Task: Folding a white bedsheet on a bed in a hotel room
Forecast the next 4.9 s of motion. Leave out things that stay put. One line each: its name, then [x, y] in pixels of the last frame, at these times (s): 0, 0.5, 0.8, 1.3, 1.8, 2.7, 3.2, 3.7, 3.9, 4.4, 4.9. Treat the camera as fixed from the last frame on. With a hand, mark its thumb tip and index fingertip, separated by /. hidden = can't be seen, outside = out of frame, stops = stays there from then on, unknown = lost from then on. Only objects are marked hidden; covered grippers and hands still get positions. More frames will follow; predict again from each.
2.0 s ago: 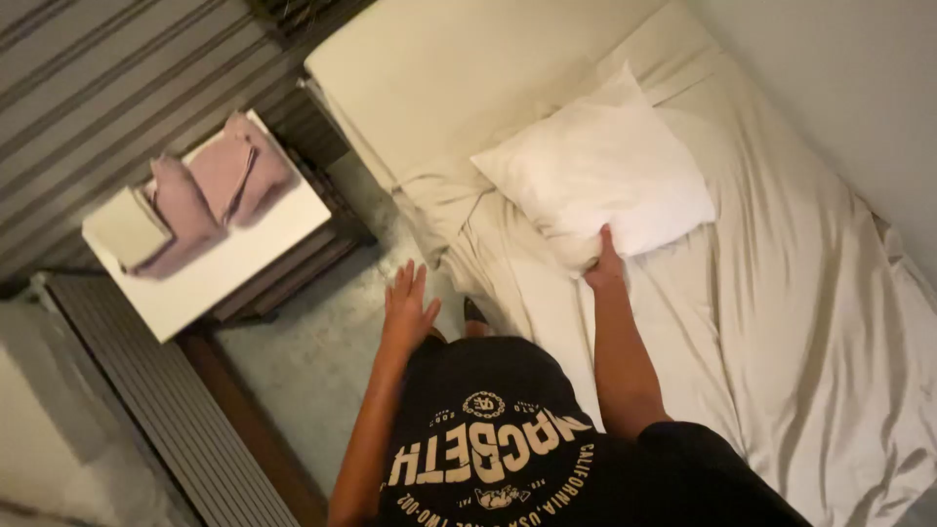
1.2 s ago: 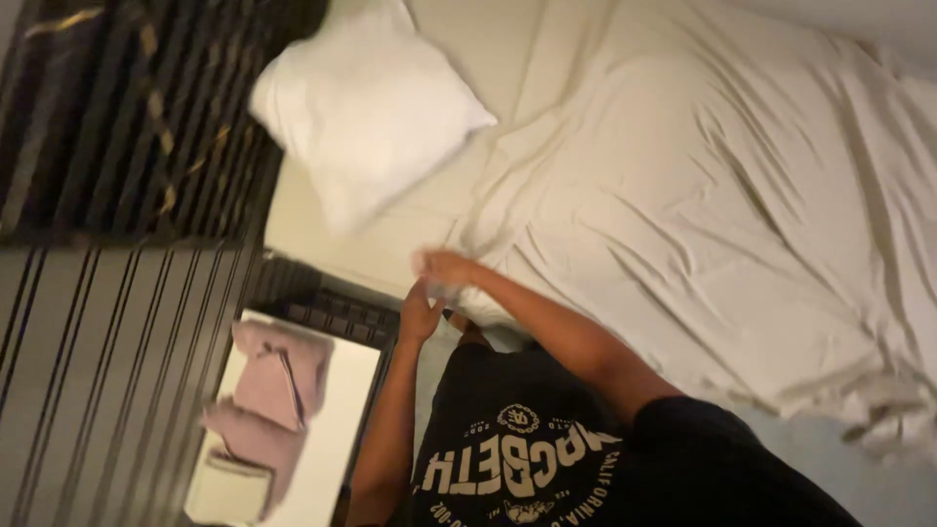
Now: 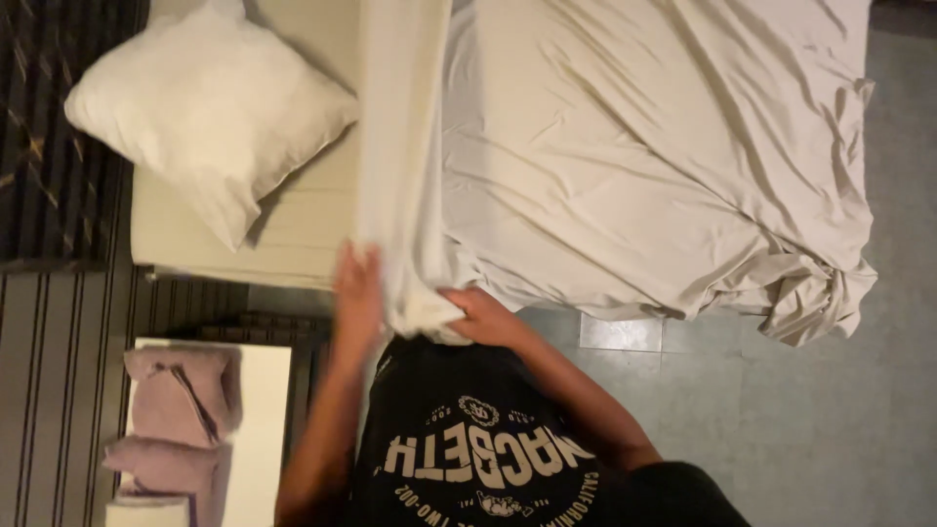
off-white flat bedsheet: [622, 168] [632, 121] [628, 66] outside [665, 41] [582, 66] [553, 95] [589, 79] [619, 83] [629, 111] [587, 137]
left hand: [373, 244]/[347, 243] [483, 314]/[472, 307] [399, 175]/[414, 187] [432, 66]/[424, 79] [381, 208]/[385, 230] [230, 90]/[257, 57] [415, 199]/[404, 197] [394, 213]/[407, 213] [362, 192]/[375, 191] [272, 192]/[228, 154] [292, 203]/[291, 187]
right hand: [440, 327]/[426, 301] [420, 131]/[419, 140] [455, 125]/[453, 132] [398, 268]/[426, 275] [434, 230]/[440, 203] [469, 93]/[475, 96] [443, 277]/[453, 233] [440, 210]/[441, 190] [440, 224]/[436, 195] [548, 232]/[580, 239] [571, 234]/[607, 230]

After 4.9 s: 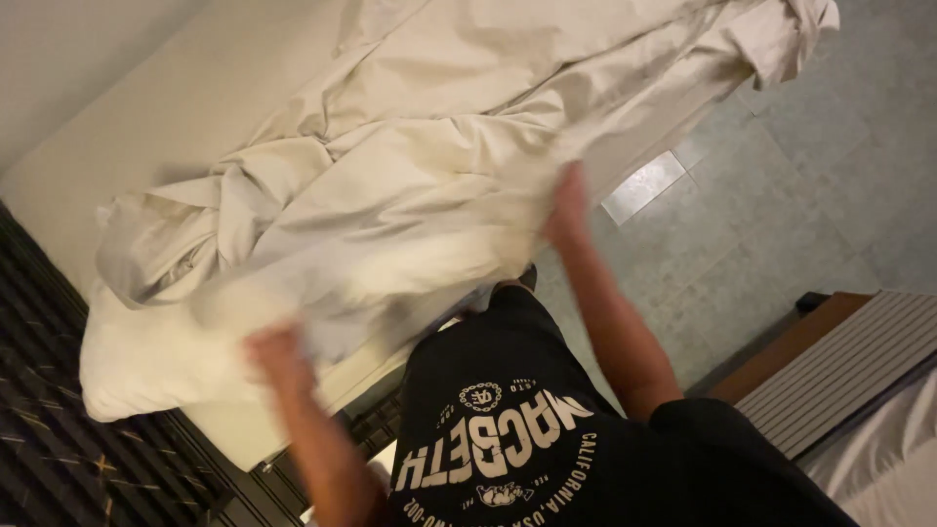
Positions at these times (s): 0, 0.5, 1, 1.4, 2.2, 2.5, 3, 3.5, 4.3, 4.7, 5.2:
off-white flat bedsheet: [447, 168] [456, 153] [446, 146] [451, 124] [461, 134] [460, 134] [471, 119] [471, 137] [468, 141] [424, 122] [415, 123]
left hand: [297, 350]/[289, 339] [396, 312]/[400, 291] [359, 289]/[330, 260] [443, 237]/[433, 238] [434, 317]/[436, 307] [410, 318]/[411, 304] [440, 291]/[432, 286] [426, 292]/[410, 281] [355, 286]/[347, 272] [424, 251]/[387, 196] [434, 253]/[375, 197]
right hand: [542, 199]/[571, 173] [657, 164]/[638, 146] [674, 120]/[686, 99] [459, 254]/[448, 253] [586, 155]/[562, 150] [714, 176]/[696, 161] [505, 250]/[478, 250] [625, 206]/[604, 191] [793, 167]/[818, 144] [443, 245]/[424, 240] [470, 225]/[467, 218]

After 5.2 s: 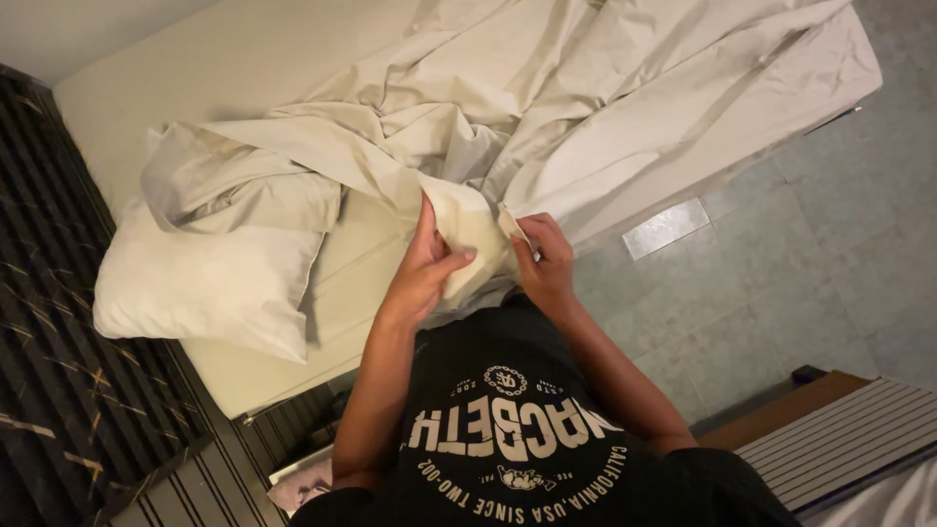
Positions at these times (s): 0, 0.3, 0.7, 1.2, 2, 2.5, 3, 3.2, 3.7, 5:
off-white flat bedsheet: [483, 124] [482, 128] [481, 127] [481, 122] [484, 128] [453, 168] [438, 165] [412, 157] [410, 158] [456, 180]
left hand: [475, 251]/[427, 187] [476, 257]/[429, 192] [484, 262]/[442, 199] [480, 229]/[475, 227] [468, 227]/[484, 243] [40, 274]/[35, 212] [395, 266]/[398, 256] [485, 260]/[495, 255] [520, 271]/[520, 240] [466, 221]/[470, 216]
right hand: [514, 231]/[512, 224] [495, 250]/[490, 236] [498, 245]/[487, 230] [501, 243]/[492, 225] [504, 246]/[487, 233] [642, 264]/[646, 248] [553, 287]/[567, 272] [521, 256]/[523, 230] [515, 272]/[522, 262] [610, 441]/[606, 445]

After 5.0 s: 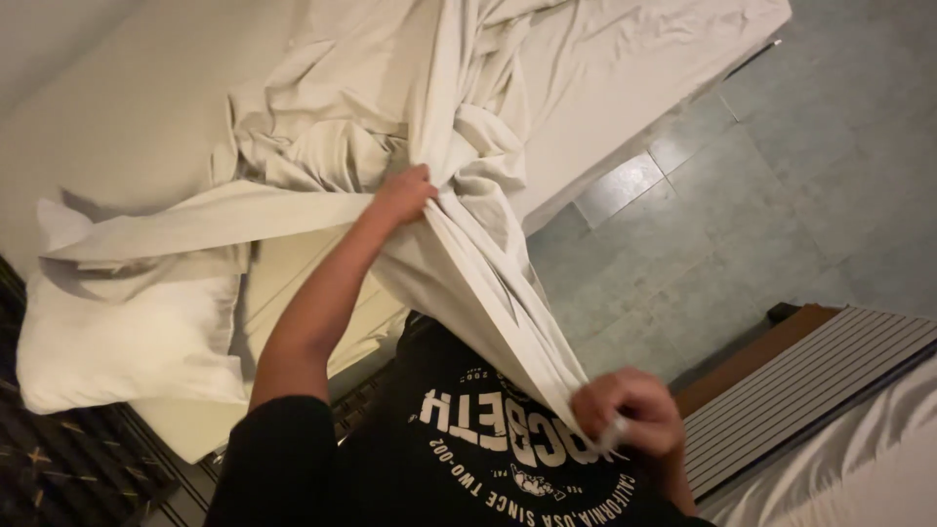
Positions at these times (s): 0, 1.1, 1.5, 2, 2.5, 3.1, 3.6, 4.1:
off-white flat bedsheet: [417, 168] [348, 181] [412, 198] [469, 139] [433, 134] [448, 118] [462, 124] [446, 135]
left hand: [430, 207]/[434, 202] [272, 322]/[255, 302] [428, 322]/[423, 307] [343, 161]/[332, 153] [544, 229]/[529, 184] [619, 249]/[608, 233] [585, 268]/[582, 253] [552, 242]/[545, 227]
right hand: [611, 425]/[606, 429] [757, 102]/[737, 120] [802, 116]/[788, 118] outside [684, 198]/[685, 200] [667, 216]/[674, 215] [585, 290]/[612, 231] [615, 245]/[634, 234]

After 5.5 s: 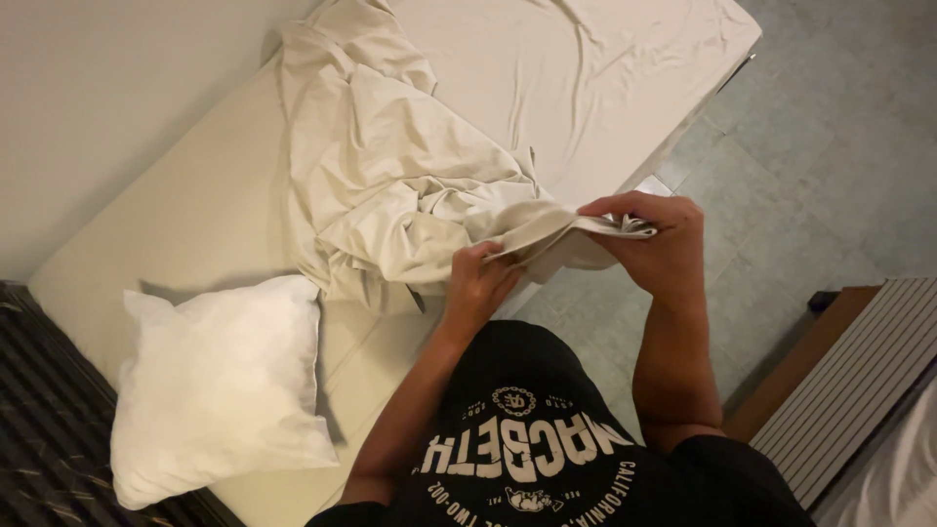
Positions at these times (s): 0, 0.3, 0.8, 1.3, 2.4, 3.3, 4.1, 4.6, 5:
off-white flat bedsheet: [410, 183] [421, 189] [410, 176] [418, 168] [415, 192] [451, 205] [442, 197] [431, 184] [435, 200]
left hand: [514, 267]/[510, 259] [490, 274]/[476, 269] [436, 239]/[438, 243] [469, 237]/[456, 238] [525, 271]/[514, 281] [417, 298]/[405, 278] [477, 275]/[443, 249] [516, 296]/[478, 236] [415, 267]/[395, 261]
right hand: [578, 220]/[588, 203] [647, 160]/[660, 151] [528, 272]/[542, 179] [537, 245]/[533, 219] [532, 272]/[533, 251] [758, 145]/[756, 154] [708, 105]/[705, 124] [633, 130]/[633, 150] [685, 172]/[684, 175]

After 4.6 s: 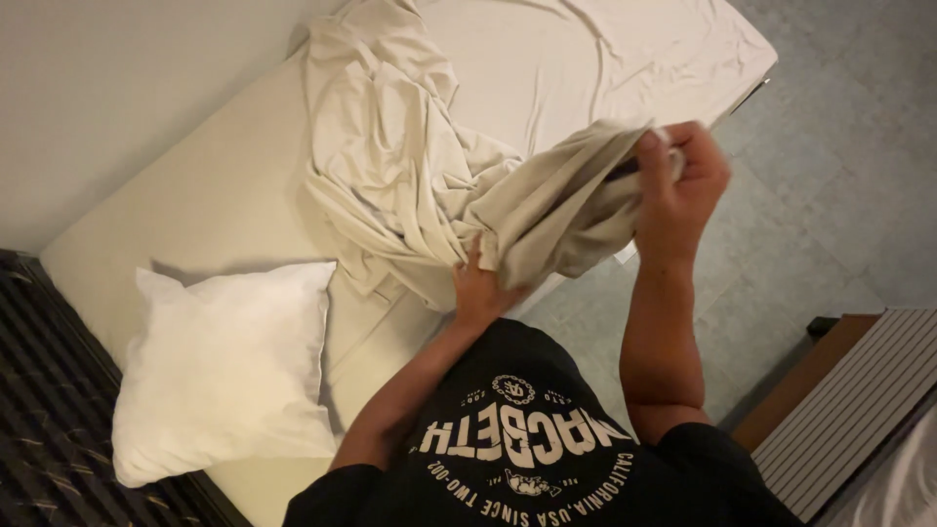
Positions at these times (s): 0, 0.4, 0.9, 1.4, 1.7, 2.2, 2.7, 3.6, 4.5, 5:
off-white flat bedsheet: [447, 176] [449, 193] [389, 233] [458, 193] [420, 201] [423, 182] [416, 182] [445, 200] [442, 190] [464, 208]
left hand: [522, 295]/[489, 232] [423, 261]/[404, 253] [242, 278]/[185, 278] [339, 324]/[329, 302] [411, 348]/[412, 320] [471, 287]/[479, 280] [429, 278]/[427, 272] [504, 325]/[505, 318] [471, 303]/[470, 296] [479, 311]/[468, 297]
right hand: [652, 128]/[651, 149] [699, 178]/[697, 180] [669, 198]/[655, 194] [842, 75]/[828, 76] [601, 213]/[599, 192] [493, 290]/[487, 258] [525, 249]/[511, 231] [529, 328]/[514, 267] [536, 273]/[534, 245] [556, 268]/[559, 260]

